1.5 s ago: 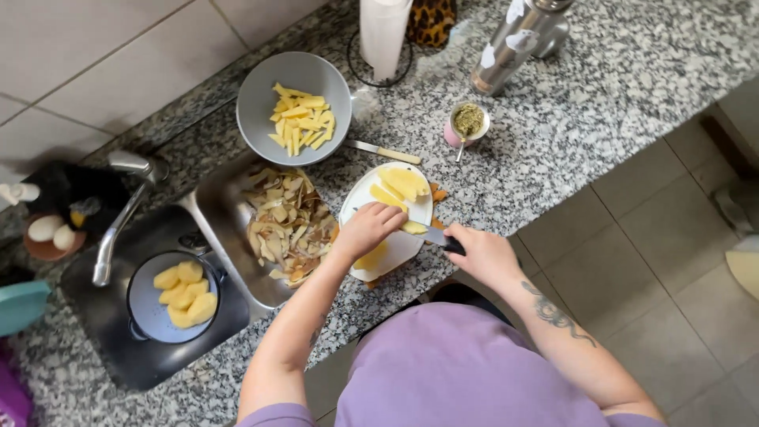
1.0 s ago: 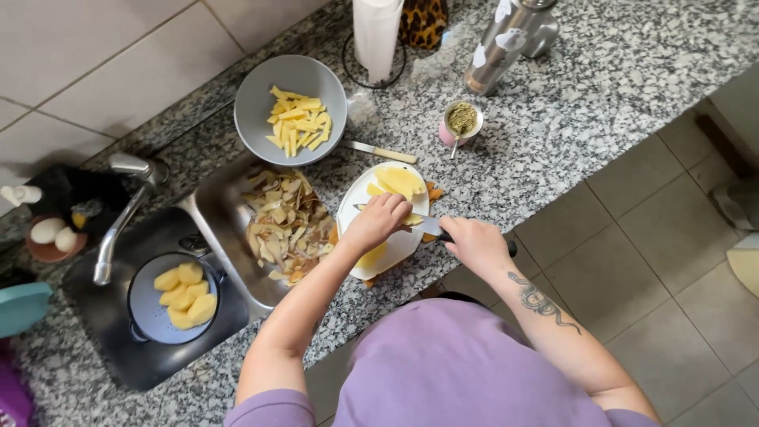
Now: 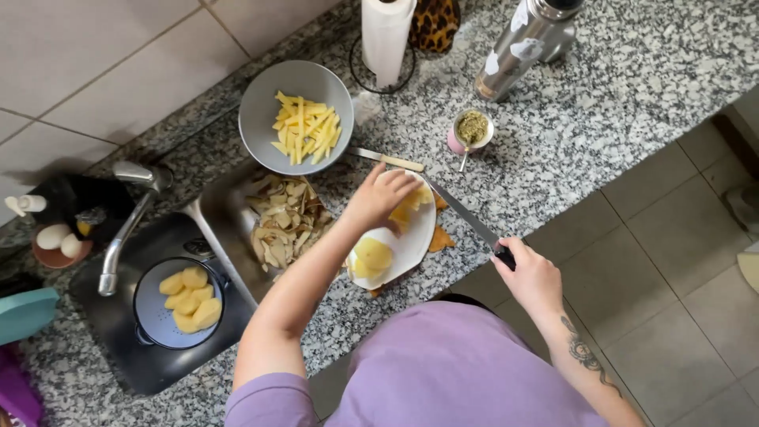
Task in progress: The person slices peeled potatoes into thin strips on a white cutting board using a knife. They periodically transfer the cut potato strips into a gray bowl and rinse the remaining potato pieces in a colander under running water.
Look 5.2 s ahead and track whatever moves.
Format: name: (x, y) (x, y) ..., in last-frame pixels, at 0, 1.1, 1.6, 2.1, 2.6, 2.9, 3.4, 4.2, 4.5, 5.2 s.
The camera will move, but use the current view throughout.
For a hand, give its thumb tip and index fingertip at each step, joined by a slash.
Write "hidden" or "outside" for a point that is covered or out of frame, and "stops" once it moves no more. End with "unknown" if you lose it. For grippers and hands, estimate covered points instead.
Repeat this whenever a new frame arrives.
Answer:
large black-handled knife: (482, 230) (471, 280) (473, 280) (460, 271) (464, 269) (480, 264) (459, 238) (441, 220) (438, 217) (431, 217)
bunch of cut potato pieces: (400, 215) (396, 218) (389, 213) (390, 209) (306, 127) (311, 156) (311, 156) hidden hidden hidden
long potato slab: (417, 195) (417, 195) (417, 195) (417, 195) (417, 195) (416, 200) (402, 224) (416, 221) stops
left hand: (395, 236)/(420, 185) (396, 233)/(397, 190) (382, 225)/(380, 202) (378, 210)/(379, 209) (342, 156)/(318, 102) (408, 198)/(426, 192) (405, 237)/(402, 227) (417, 223)/(408, 216) stops
right hand: (497, 262)/(502, 247) (484, 290)/(482, 296) (483, 289)/(481, 295) (471, 283)/(469, 286) (476, 282)/(473, 285) (493, 283)/(490, 283) (473, 257)/(480, 254) (464, 225)/(470, 223) (455, 222)/(460, 221) (453, 221)/(458, 220)

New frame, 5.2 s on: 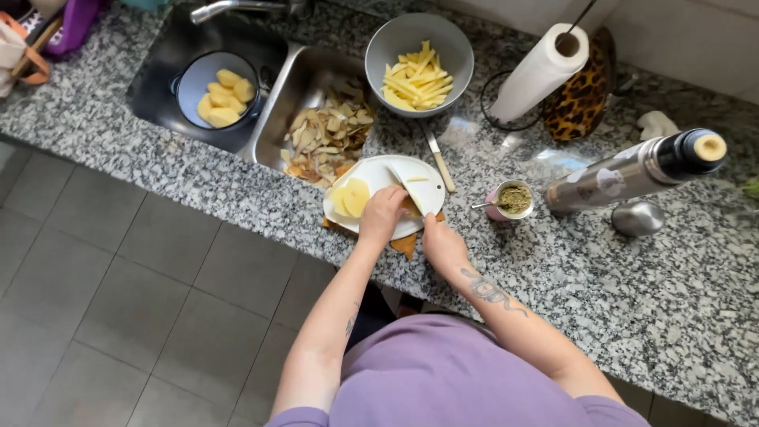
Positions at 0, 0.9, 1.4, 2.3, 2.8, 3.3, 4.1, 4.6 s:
large black-handled knife: (419, 210) (423, 209) (420, 202) (418, 204) (413, 200) (406, 197) (412, 205) (420, 166)
long potato slab: (407, 203) (407, 201) (407, 202) (404, 199) (400, 198) (397, 196) (403, 198) (405, 101)
left hand: (406, 212)/(407, 196) (403, 206)/(401, 190) (402, 203)/(399, 189) (399, 202)/(397, 190) (394, 200)/(396, 195) (394, 199)/(396, 192) (409, 215)/(414, 182) (405, 95)/(413, 86)
right hand: (428, 230)/(432, 233) (433, 229)/(438, 230) (428, 219)/(432, 221) (429, 224)/(433, 225) (419, 220)/(425, 217) (412, 215)/(417, 212) (425, 223)/(425, 204) (416, 198)/(426, 184)

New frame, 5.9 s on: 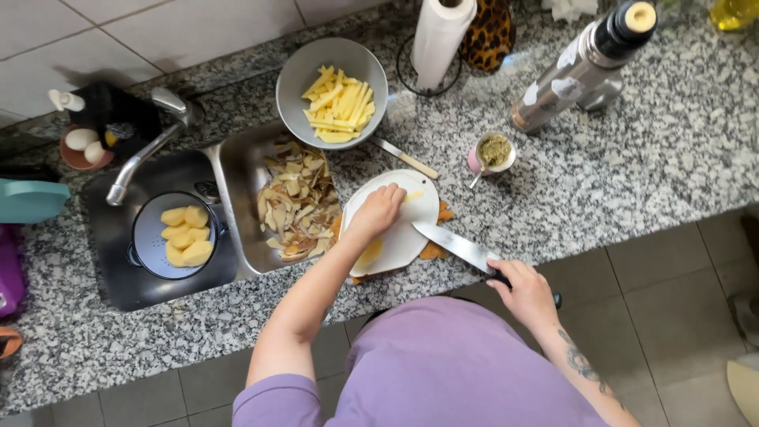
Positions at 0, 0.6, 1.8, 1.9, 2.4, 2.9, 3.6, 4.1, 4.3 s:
large black-handled knife: (477, 256) (468, 253) (449, 210) (446, 208) (436, 214) (430, 211) (427, 214) (417, 215) (427, 219)
wide potato slices: (371, 250) (371, 250) (396, 213) stops
left hand: (397, 207)/(399, 199) (356, 228)/(351, 187) (409, 222)/(389, 210) (410, 222)/(391, 209) (403, 216)/(388, 204) (404, 219)/(390, 207) (403, 220)/(388, 209) stops
right hand: (491, 284)/(491, 265) (485, 278)/(483, 259) (470, 222)/(473, 214) (467, 219)/(471, 215) (454, 221)/(459, 218) (443, 219)/(449, 218) (443, 219)/(449, 220) (427, 222)/(435, 220) (443, 224)/(450, 227)

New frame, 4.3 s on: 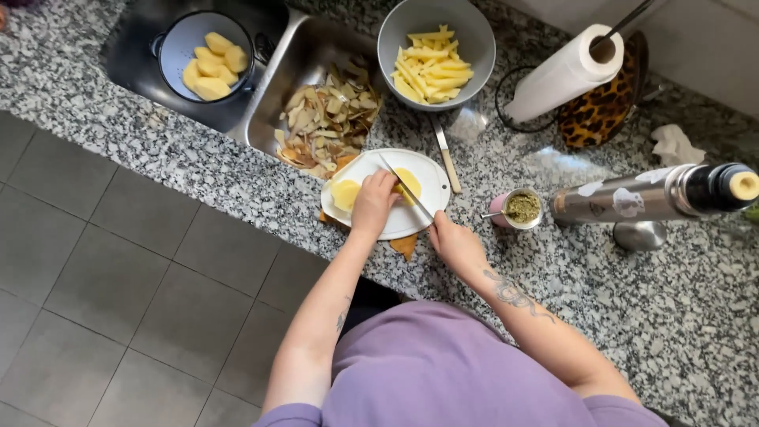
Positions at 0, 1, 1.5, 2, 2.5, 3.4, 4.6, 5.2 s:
large black-handled knife: (425, 210) (438, 223) (440, 229) (433, 227) (463, 223) (440, 231) (451, 232) (458, 233)
wide potato slices: (401, 186) (400, 187) (402, 188) (401, 188) (402, 189) (401, 195) (399, 205) (399, 205)
left hand: (398, 197)/(396, 183) (402, 199)/(397, 190) (401, 199)/(396, 187) (400, 199)/(394, 187) (405, 201)/(405, 189) (398, 206)/(396, 193) (378, 161)/(372, 133) (428, 133)/(418, 169)
right hand: (434, 225)/(437, 232) (448, 242)/(453, 249) (453, 252)/(458, 261) (444, 253)/(448, 246) (469, 245)/(476, 247) (458, 256)/(460, 254) (465, 259)/(469, 264) (465, 260)/(474, 264)

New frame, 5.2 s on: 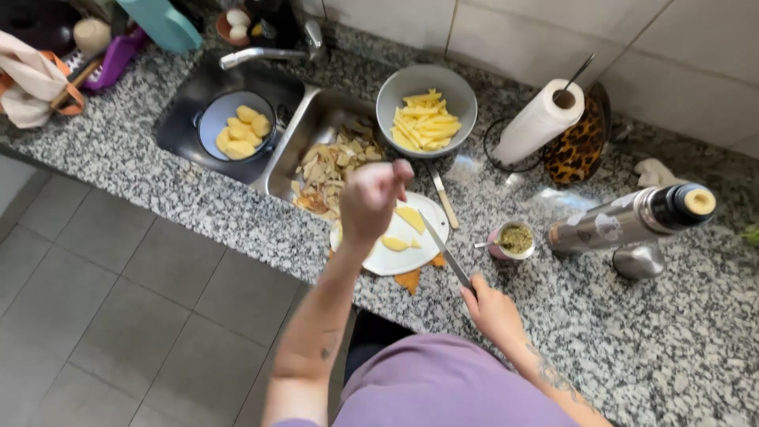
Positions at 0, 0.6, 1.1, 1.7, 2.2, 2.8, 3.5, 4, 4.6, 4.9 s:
large black-handled knife: (454, 264) (446, 263) (437, 265) (429, 266) (423, 252) (418, 234) (439, 266) (404, 248) (438, 155) (431, 212)
wide potato slices: (397, 243) (397, 243) (405, 236) (407, 236) (409, 234) (408, 233) (416, 223) (404, 206) (413, 86) (413, 86)
left hand: (408, 170)/(404, 201) (394, 237)/(384, 218) (405, 241)/(405, 237) (407, 246)/(405, 234) (405, 244)/(405, 236) (401, 240)/(402, 236) (410, 241)/(413, 210) (403, 225)/(407, 200) (388, 130)/(394, 85) (340, 203)/(344, 183)
right hand: (461, 290)/(471, 294) (459, 289)/(466, 292) (444, 286)/(452, 291) (437, 285)/(444, 288) (428, 273)/(436, 272) (419, 252)/(427, 255) (439, 281)/(448, 261) (404, 260)/(414, 242) (439, 180)/(434, 152) (430, 234)/(429, 210)

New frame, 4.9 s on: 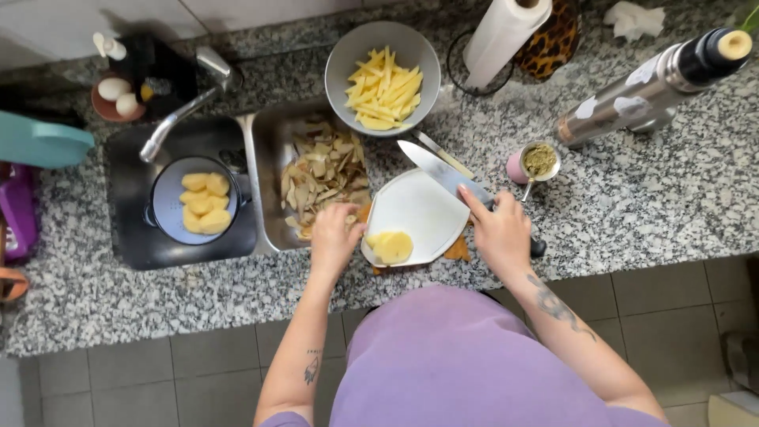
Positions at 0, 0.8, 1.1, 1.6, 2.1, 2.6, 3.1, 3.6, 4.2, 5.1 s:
large black-handled knife: (466, 191) (490, 213) (500, 218) (510, 211) (508, 216) (482, 215) (465, 211) (475, 215) (476, 220) (469, 220)
small round potato slices: (394, 247) (403, 248) (403, 251) (433, 212) stops
left hand: (366, 227)/(357, 207) (407, 263)/(406, 237) (405, 263)/(400, 246) (439, 238)/(434, 210) (458, 224)/(436, 201) (448, 217)/(434, 206) (452, 217)/(437, 207) (450, 217)/(433, 208) (448, 219)/(432, 211) (443, 224)/(430, 213)
right hand: (478, 212)/(463, 190) (515, 244)/(502, 216) (529, 244)/(511, 219) (538, 235)/(521, 212) (527, 230)/(516, 219) (503, 225)/(503, 220) (480, 221)/(481, 219) (497, 228)/(500, 227) (498, 230)/(502, 232) (490, 229)/(490, 227)

